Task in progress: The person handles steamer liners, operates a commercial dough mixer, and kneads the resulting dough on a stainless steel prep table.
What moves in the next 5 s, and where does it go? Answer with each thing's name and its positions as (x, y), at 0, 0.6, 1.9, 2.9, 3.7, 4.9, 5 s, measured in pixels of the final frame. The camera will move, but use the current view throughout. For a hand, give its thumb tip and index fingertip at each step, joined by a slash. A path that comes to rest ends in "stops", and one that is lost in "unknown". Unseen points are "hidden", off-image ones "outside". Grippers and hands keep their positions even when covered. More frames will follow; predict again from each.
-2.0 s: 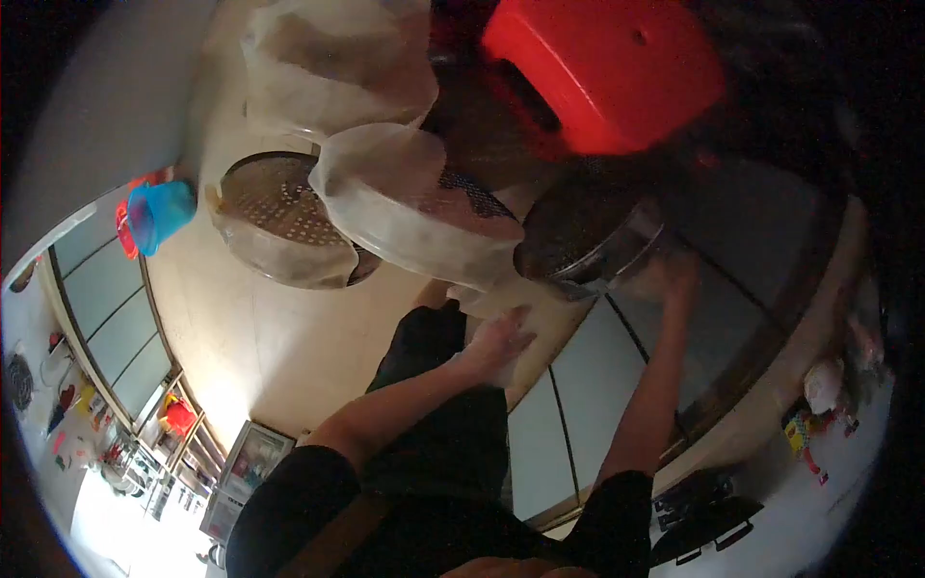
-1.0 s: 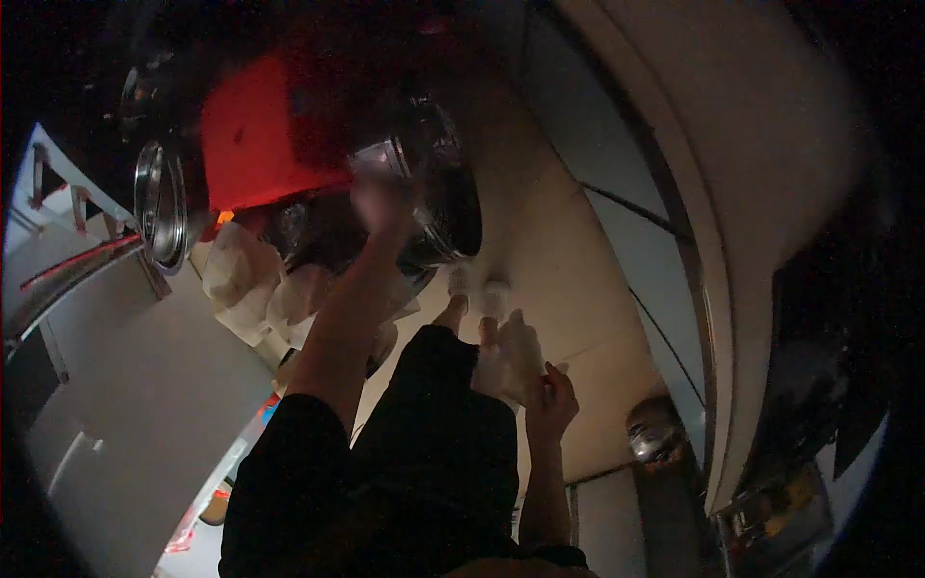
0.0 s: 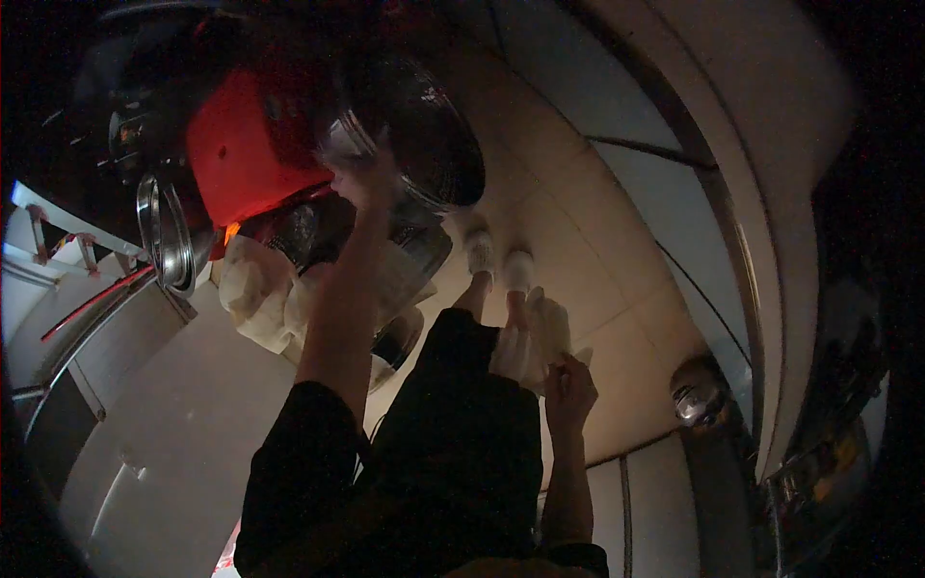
round perforated steel steamer tray: (412, 136) (416, 168) (447, 168) (379, 135) (371, 133) (368, 162) (368, 162)
translucent beige steamer liner: (548, 335) (542, 299) (531, 300) (539, 299) (536, 295) (400, 429) (404, 431)
left hand: (392, 135)/(315, 150) (369, 110)/(342, 93) (410, 184)/(378, 194) (371, 126)/(307, 146) (365, 123)/(297, 135) (395, 440)/(394, 429) (389, 434)/(388, 422)
right hand: (555, 368)/(565, 355) (542, 357)/(551, 348) (531, 359)/(538, 347) (537, 354)/(543, 349) (532, 353)/(540, 345) (394, 491)/(388, 496) (392, 493)/(385, 501)

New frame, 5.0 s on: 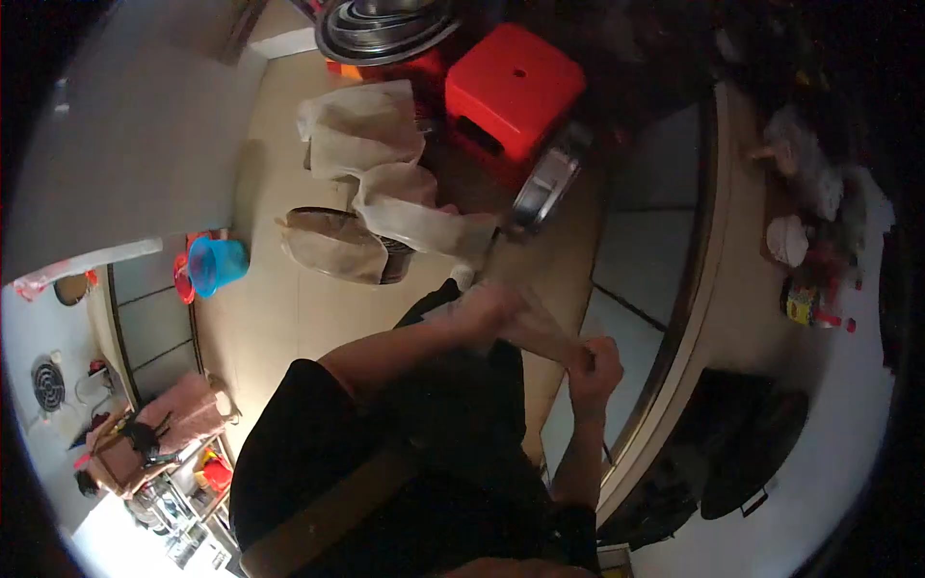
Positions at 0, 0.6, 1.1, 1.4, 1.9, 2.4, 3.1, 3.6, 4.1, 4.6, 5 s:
translucent beige steamer liner: (535, 327) (542, 259) (602, 199) (528, 180) (534, 175) (534, 175) (534, 175) (534, 175) hidden hidden hidden
left hand: (510, 322)/(525, 315) (540, 309)/(549, 298) (561, 255)/(565, 244) (469, 225)/(457, 218) (464, 364)/(465, 372) (463, 387)/(465, 392) (451, 468)/(454, 469) (461, 472)/(459, 471) (402, 469)/(398, 470) (337, 473)/(339, 473) (245, 503)/(251, 498)
right hand: (577, 345)/(583, 345) (659, 281)/(657, 271) (659, 145)/(658, 139) (573, 139)/(569, 119) (579, 193)/(584, 172) (568, 215)/(571, 191) (508, 317)/(511, 305) (402, 354)/(409, 351) (279, 362)/(281, 356) (252, 411)/(254, 405) (216, 419)/(219, 416)

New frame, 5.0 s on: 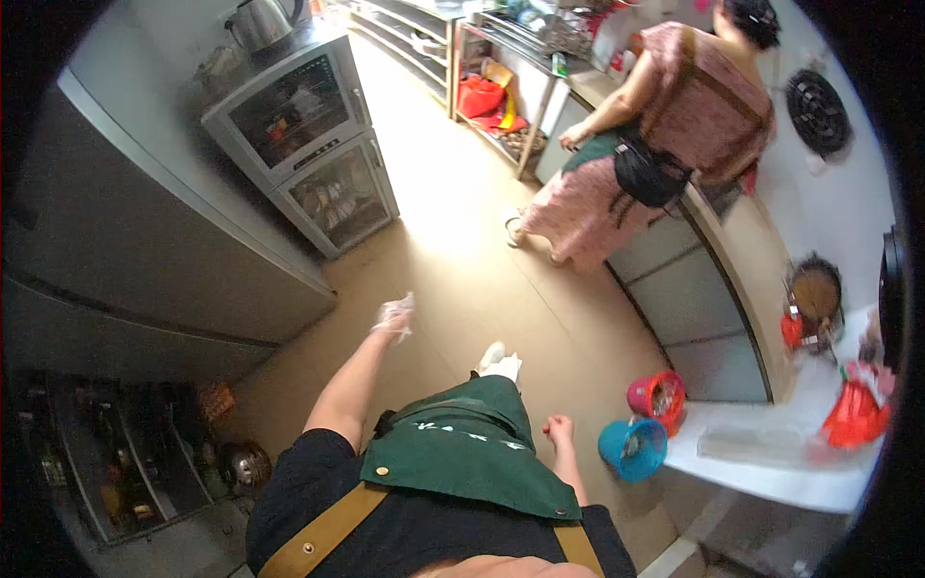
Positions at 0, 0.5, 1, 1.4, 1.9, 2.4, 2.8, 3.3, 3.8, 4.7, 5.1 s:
left hand: (411, 303)/(410, 317) (352, 256)/(349, 276) (435, 101)/(433, 103) (427, 49)/(421, 54) (357, 59)/(355, 66) (318, 56)/(318, 64) (303, 30)/(301, 34) (293, 36)/(292, 38) (279, 30)/(278, 33) (282, 20)/(281, 22) (290, 17)/(289, 21)
right hand: (545, 418)/(543, 420) (568, 282)/(570, 287) (450, 94)/(452, 101) (421, 53)/(423, 57) (389, 20)/(390, 23) (367, 18)/(368, 20) (362, 16)/(363, 17) (345, 8)/(346, 10) (357, 9)/(355, 13) (343, 23)/(344, 26) (330, 24)/(330, 26)

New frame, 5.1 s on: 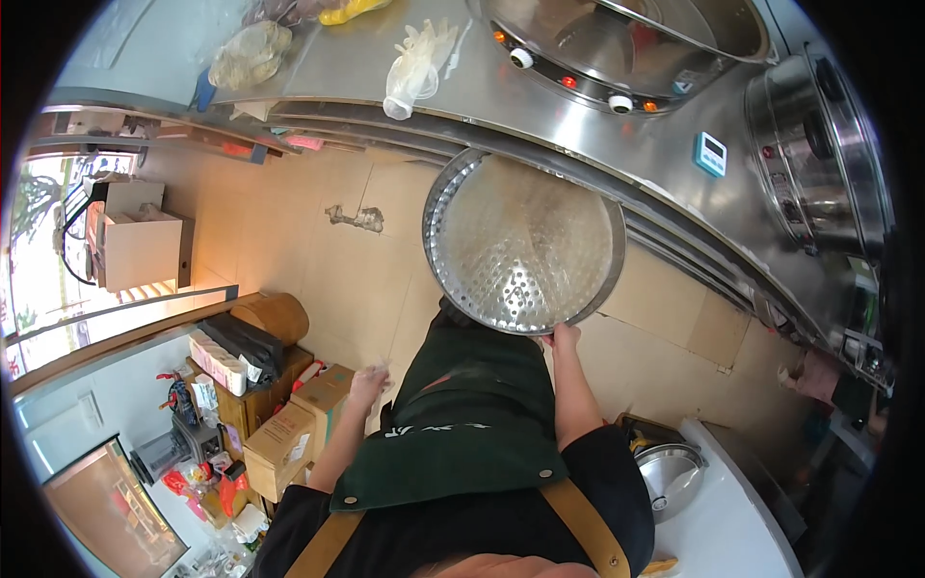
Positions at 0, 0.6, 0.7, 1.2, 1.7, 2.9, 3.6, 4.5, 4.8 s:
round perforated steel steamer tray: (523, 241) (557, 321) (568, 331) (638, 363) (675, 395) (794, 386) (819, 422) (823, 473) (822, 480)
translucent beige steamer liner: (532, 224) (573, 324) (589, 335) (656, 378) (684, 384) (754, 520) (795, 489) (811, 505) (804, 516)
left hand: (384, 369)/(386, 369) (469, 280)/(457, 268) (492, 284)/(487, 269) (588, 323)/(617, 272) (681, 380)/(720, 320) (821, 390)/(836, 372) (836, 427)/(849, 419) (834, 478)/(841, 477) (831, 484)/(836, 485)
right hand: (556, 317)/(555, 317) (578, 424)/(576, 418) (580, 438)/(578, 432) (606, 463)/(614, 467) (740, 349)/(747, 351) (733, 546)/(732, 545) (787, 499)/(787, 497) (808, 512)/(808, 512) (795, 525)/(795, 525)

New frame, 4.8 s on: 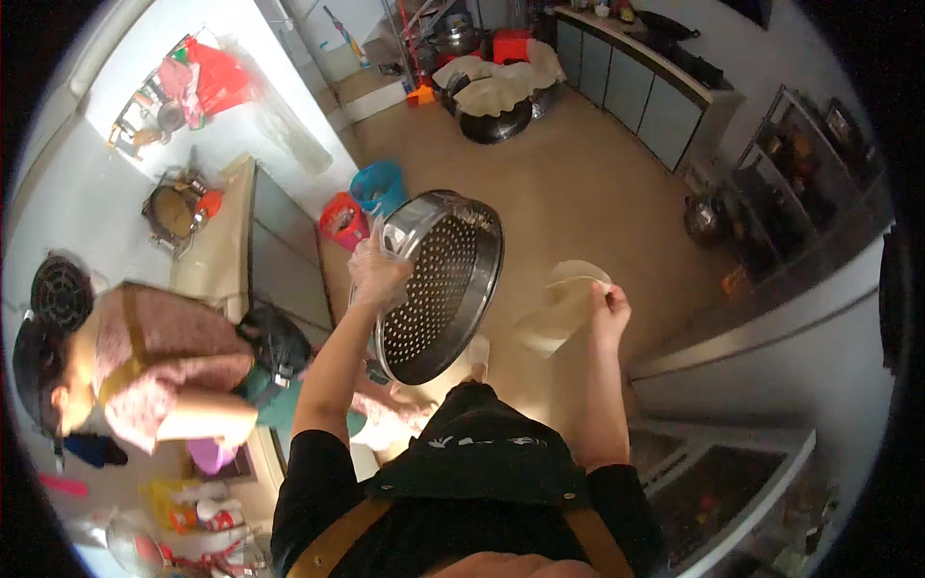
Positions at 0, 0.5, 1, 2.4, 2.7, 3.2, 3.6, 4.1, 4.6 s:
round perforated steel steamer tray: (435, 288) (483, 168) (535, 116) (566, 96) (564, 98) (565, 103) stops
translucent beige steamer liner: (564, 305) (639, 211) (654, 139) (635, 74) (629, 80) (621, 77) (620, 81) (615, 79) (622, 83)
left hand: (404, 266)/(381, 223) (485, 125)/(476, 98) (532, 77)/(526, 65) (575, 71)/(569, 64) (571, 75)/(568, 67) (574, 79)/(569, 72) (564, 86)/(553, 75) (569, 80)/(564, 70) (571, 84)/(564, 73)
right hand: (601, 289)/(599, 291) (662, 210)/(660, 214) (673, 125)/(672, 128) (647, 72)/(649, 73) (643, 78)/(645, 79) (636, 74)/(637, 74) (633, 76)/(634, 78) stops

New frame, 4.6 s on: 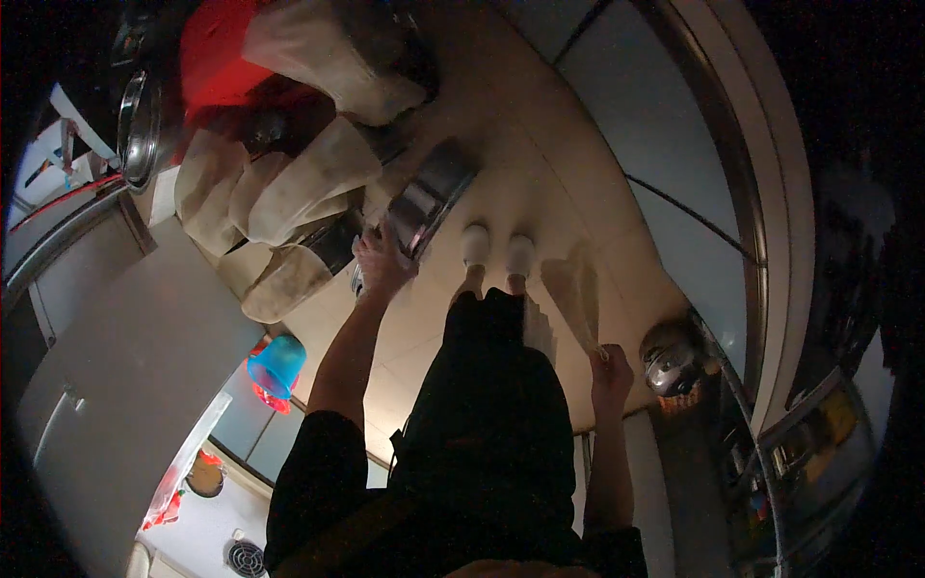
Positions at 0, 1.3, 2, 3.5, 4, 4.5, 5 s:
round perforated steel steamer tray: (421, 210) (419, 182) (404, 204) stops
translucent beige steamer liner: (575, 296) (573, 308) (556, 317) (382, 433) (347, 435) (359, 388) (372, 325)
left hand: (414, 261)/(385, 216) (416, 232)/(387, 177) (464, 293)/(462, 259) (370, 448)/(359, 448) (360, 512)/(352, 507) (343, 464)/(331, 457) (359, 396)/(354, 390)
right hand: (595, 355)/(598, 355) (591, 364)/(594, 363) (575, 370)/(583, 365) (475, 437)/(472, 440) (413, 412)/(402, 396) (459, 301)/(458, 291) (447, 221)/(436, 207)

